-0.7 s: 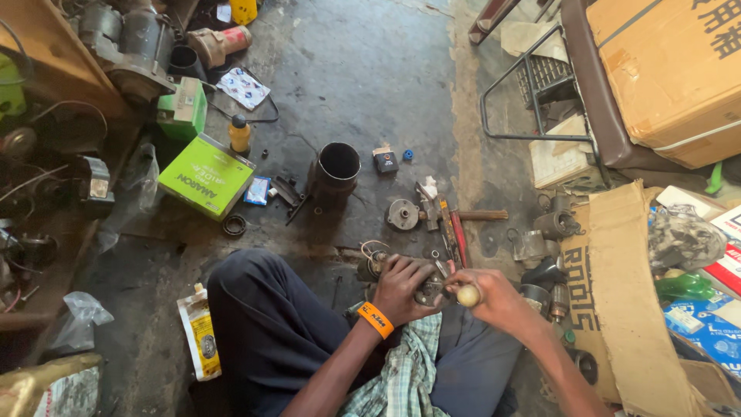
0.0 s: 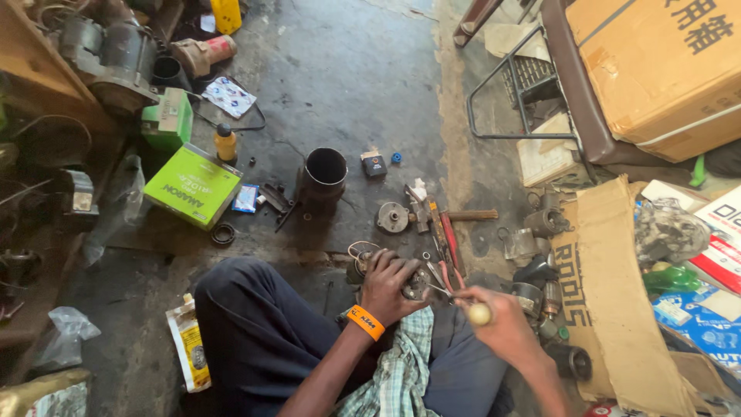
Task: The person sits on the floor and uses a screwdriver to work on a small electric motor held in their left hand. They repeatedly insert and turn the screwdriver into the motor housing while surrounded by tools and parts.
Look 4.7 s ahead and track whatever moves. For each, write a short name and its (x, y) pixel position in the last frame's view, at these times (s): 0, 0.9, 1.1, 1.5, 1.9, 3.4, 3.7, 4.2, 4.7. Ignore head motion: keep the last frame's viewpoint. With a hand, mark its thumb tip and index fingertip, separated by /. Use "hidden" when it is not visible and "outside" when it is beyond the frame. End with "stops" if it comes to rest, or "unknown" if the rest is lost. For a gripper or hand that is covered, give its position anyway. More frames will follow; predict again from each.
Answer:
small electric motor with wires: (396, 277) (387, 290) (387, 291) (386, 289) (389, 291) stops
screwdriver with round cream handle: (468, 307) (440, 298) (446, 302) (445, 320) (447, 313) (441, 293) (437, 295) (452, 327) (438, 332)
left hand: (438, 288)/(427, 253) (422, 309)/(421, 267) (424, 309)/(424, 269) (422, 309)/(421, 270) (426, 312)/(426, 272) (427, 313)/(426, 274) (426, 315)/(425, 276) stops
right hand: (462, 309)/(457, 295) (435, 303)/(430, 293) (437, 306)/(435, 295) (431, 313)/(430, 305) (431, 303)/(431, 293) (439, 300)/(432, 294) (436, 301)/(431, 294) (436, 321)/(433, 312) (421, 321)/(419, 311)

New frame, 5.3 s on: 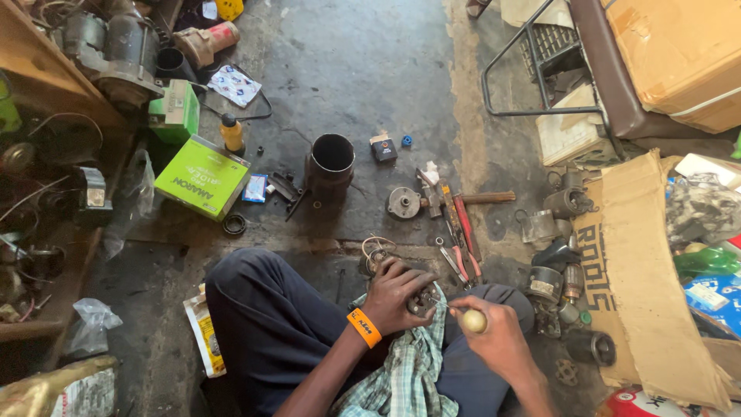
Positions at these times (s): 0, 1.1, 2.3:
small electric motor with wires: (406, 287) (385, 297) (376, 287)
screwdriver with round cream handle: (464, 316) (420, 351) (463, 323)
left hand: (435, 311)/(441, 270) (415, 324)/(412, 283) (406, 287)/(396, 255)
right hand: (456, 315)/(454, 305) (408, 344)/(413, 324) (438, 313)/(446, 289)

